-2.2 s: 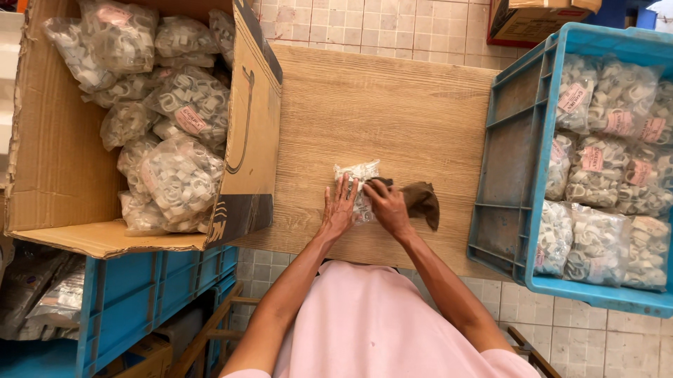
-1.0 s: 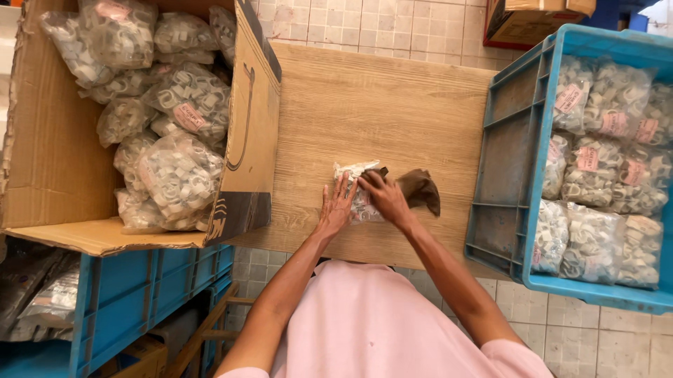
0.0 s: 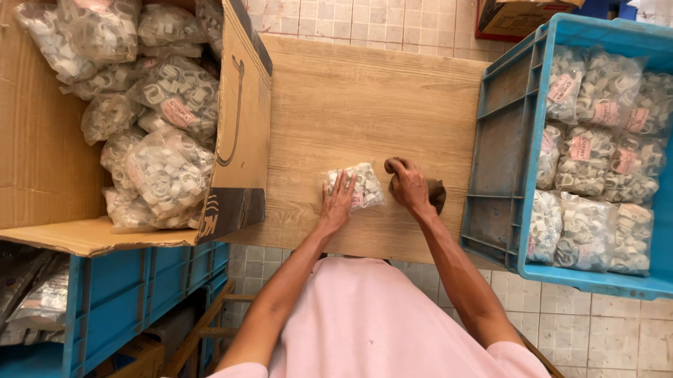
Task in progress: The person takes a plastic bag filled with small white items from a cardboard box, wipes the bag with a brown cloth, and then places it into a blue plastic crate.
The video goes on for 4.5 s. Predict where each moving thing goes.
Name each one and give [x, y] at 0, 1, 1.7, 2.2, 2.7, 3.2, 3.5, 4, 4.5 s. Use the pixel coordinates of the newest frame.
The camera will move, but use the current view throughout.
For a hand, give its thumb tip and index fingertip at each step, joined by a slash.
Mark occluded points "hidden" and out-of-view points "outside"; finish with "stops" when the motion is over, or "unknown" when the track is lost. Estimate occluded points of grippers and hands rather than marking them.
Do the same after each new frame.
brown cloth: [423, 190] [427, 198] [414, 192] [419, 190] [424, 189] [430, 198] [432, 203] [424, 206] [411, 195]
left hand: [347, 213]/[354, 176] [350, 210]/[353, 175] [348, 210]/[352, 177] [347, 210]/[352, 178] [347, 201]/[359, 176] [363, 205]/[363, 177] stops
right hand: [396, 176]/[387, 163] [387, 186]/[383, 184] [371, 181]/[362, 172] [381, 186]/[371, 179] [386, 188]/[377, 187] [392, 189]/[385, 179] [394, 196]/[387, 183] [381, 197]/[376, 181] [369, 194]/[357, 181]

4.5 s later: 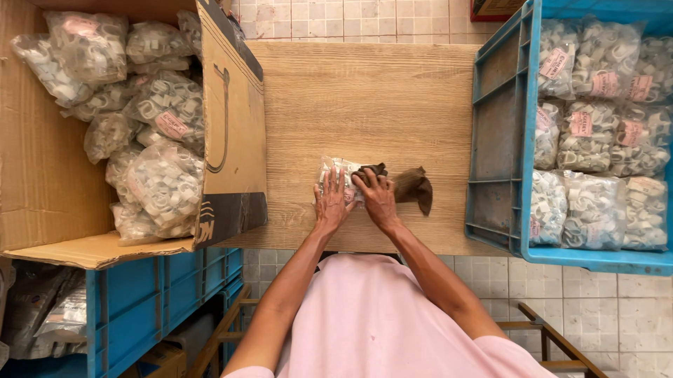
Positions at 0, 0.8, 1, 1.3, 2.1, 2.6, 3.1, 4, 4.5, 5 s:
brown cloth: [407, 187] [423, 181] [425, 182] [413, 184] [413, 184] [413, 184] [419, 183] [409, 175] [412, 167] [416, 166]
left hand: [359, 204]/[343, 170] [360, 203]/[342, 171] [347, 198]/[335, 173] [344, 211]/[332, 175] [322, 205]/[320, 176] [343, 197]/[339, 180] [347, 205]/[336, 174] [348, 211]/[348, 169] stops
right hand: [367, 189]/[353, 178] [394, 181]/[379, 166] [389, 186]/[384, 173] [364, 197]/[375, 191] [337, 199]/[351, 177] [361, 177]/[367, 172] [379, 191]/[378, 175] [373, 199]/[369, 179] [379, 177]/[368, 161] [385, 167]/[375, 155]

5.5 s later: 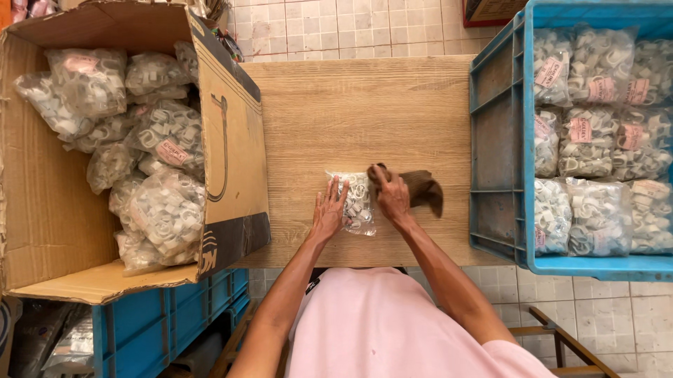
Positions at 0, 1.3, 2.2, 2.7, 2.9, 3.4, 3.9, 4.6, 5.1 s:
brown cloth: [416, 189] [407, 196] [410, 183] [420, 190] [419, 189] [413, 185] [417, 190] [407, 197] [401, 185]
right hand: [383, 189]/[373, 167] [363, 222]/[360, 208] [360, 185]/[358, 171] [379, 188]/[380, 177] [375, 180]/[374, 176] [369, 179]/[366, 168] [376, 195]/[375, 180] [369, 224]/[361, 219] [357, 201]/[350, 194]

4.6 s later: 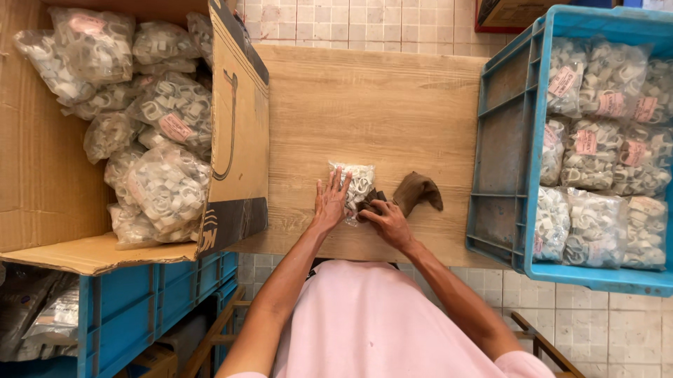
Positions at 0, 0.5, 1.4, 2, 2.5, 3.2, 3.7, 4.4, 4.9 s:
brown cloth: [410, 193] [406, 181] [399, 174] [391, 168] [376, 155] [398, 175] [394, 181] [395, 174] [401, 200]
left hand: [350, 215]/[350, 174] [350, 215]/[350, 172] [347, 219]/[350, 188] [346, 219]/[352, 191] [344, 218]/[353, 193] [344, 219]/[354, 193] [341, 220]/[357, 201] [340, 218]/[355, 198] [355, 200]/[362, 175]
right hand: [369, 217]/[362, 212] [359, 194]/[353, 186] [357, 183]/[344, 171] [350, 172]/[339, 169] [343, 171]/[331, 167] [377, 179]/[370, 165] [369, 188]/[365, 177] [363, 186]/[354, 176] [384, 206]/[379, 193]

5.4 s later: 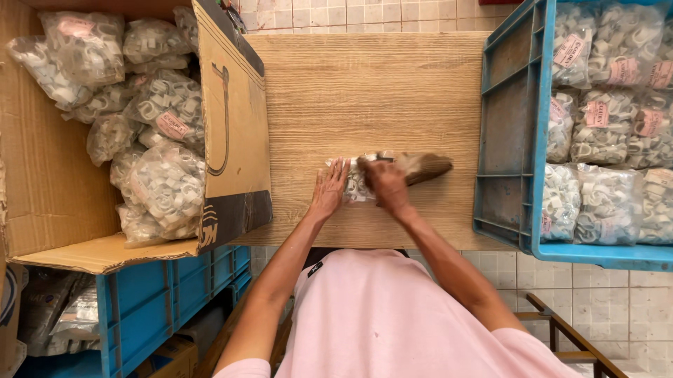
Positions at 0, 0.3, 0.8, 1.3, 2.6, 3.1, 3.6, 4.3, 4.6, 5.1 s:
clear plastic bag of small white items: [356, 178] [357, 179] [355, 179] [359, 179] [358, 175] [358, 178] [356, 178] [359, 177] [360, 177] [351, 164]
brown cloth: [414, 169] [402, 165] [406, 163] [422, 167] [413, 178] [431, 167] [422, 169] [438, 167] stops
left hand: [351, 204]/[347, 162] [348, 205]/[348, 162] [349, 205]/[348, 163] [349, 205]/[349, 161] [347, 197]/[348, 161] [350, 204]/[349, 161] [349, 205]/[348, 161] [351, 209]/[354, 175] [355, 212]/[358, 177] [351, 179]/[339, 160]
right hand: [365, 173]/[361, 157] [377, 192]/[375, 183] [360, 185]/[359, 173] [390, 163]/[385, 149] [358, 204]/[351, 191] [379, 169]/[380, 157] [373, 178]/[373, 166] [381, 194]/[391, 188] [372, 184]/[382, 192] [372, 170]/[387, 150]

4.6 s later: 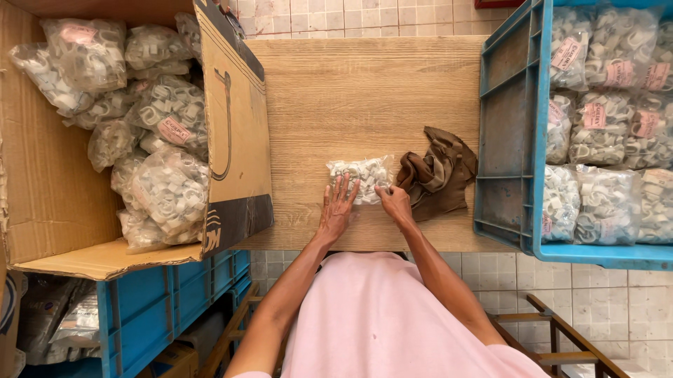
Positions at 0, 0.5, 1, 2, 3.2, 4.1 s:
clear plastic bag of small white items: [361, 181] [353, 168] [363, 191] outside outside outside
left hand: [356, 215]/[359, 181] [352, 183]/[341, 164] [360, 197]/[333, 160] [662, 181]/outside [665, 58]/outside [607, 123]/[642, 96]
right hand: [373, 187]/[382, 196] [373, 174]/[387, 154] [375, 184]/[380, 165] outside outside [663, 138]/outside

